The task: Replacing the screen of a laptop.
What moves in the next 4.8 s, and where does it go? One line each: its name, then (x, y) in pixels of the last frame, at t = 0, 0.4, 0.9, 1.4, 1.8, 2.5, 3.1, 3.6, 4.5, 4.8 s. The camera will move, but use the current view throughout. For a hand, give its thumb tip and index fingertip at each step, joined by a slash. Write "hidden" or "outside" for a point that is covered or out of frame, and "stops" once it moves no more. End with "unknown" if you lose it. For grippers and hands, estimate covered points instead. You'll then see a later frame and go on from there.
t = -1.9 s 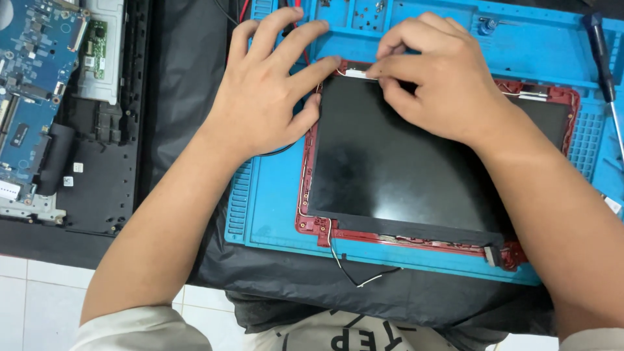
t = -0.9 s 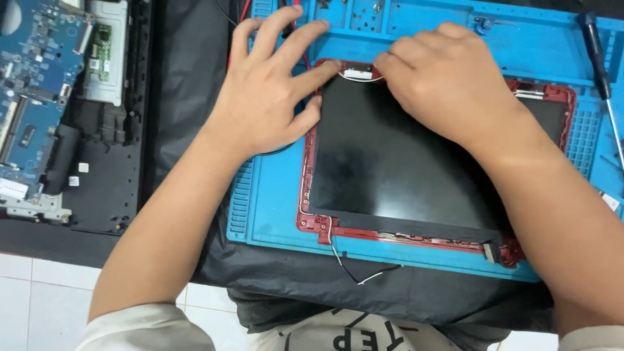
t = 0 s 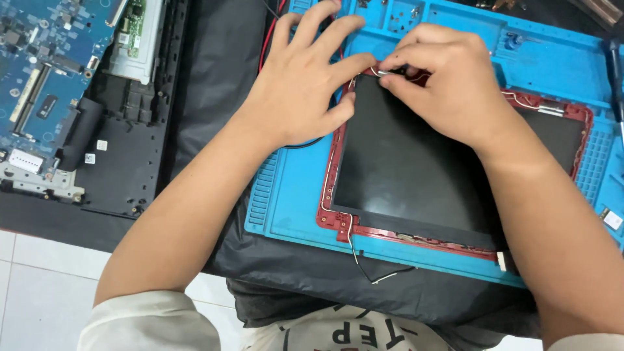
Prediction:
left hand: (343, 98)/(364, 65) (344, 94)/(366, 66) (351, 76)/(354, 70) (350, 81)/(352, 77) (349, 90)/(356, 71) (344, 90)/(357, 70) (347, 89)/(356, 66) (336, 86)/(351, 61) stops
right hand: (385, 80)/(386, 67) (390, 84)/(395, 79) (385, 84)/(393, 80) (398, 70)/(391, 70) (399, 65)/(397, 65) (400, 67)/(390, 68) (399, 84)/(391, 80) (398, 86)/(384, 77) (393, 87)/(381, 73) (393, 88)/(380, 71)

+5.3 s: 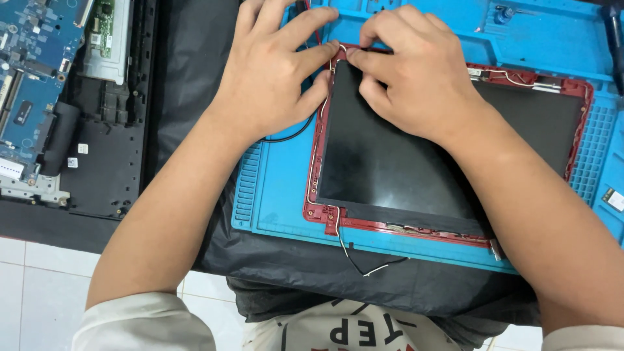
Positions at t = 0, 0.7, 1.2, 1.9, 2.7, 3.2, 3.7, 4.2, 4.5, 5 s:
left hand: (320, 74)/(327, 51) (317, 79)/(325, 57) (315, 83)/(325, 56) (310, 84)/(323, 61) (311, 93)/(322, 68) (307, 95)/(318, 70) (304, 98)/(319, 79) (306, 92)/(311, 75) (307, 90)/(311, 73) (308, 88)/(313, 70)
right hand: (372, 74)/(357, 62) (369, 78)/(353, 55) (364, 76)/(349, 53) (363, 78)/(349, 53) (360, 78)/(345, 53) (363, 78)/(344, 60) (365, 75)/(348, 63) (363, 77)/(348, 61) (360, 83)/(346, 62) (355, 84)/(348, 64)

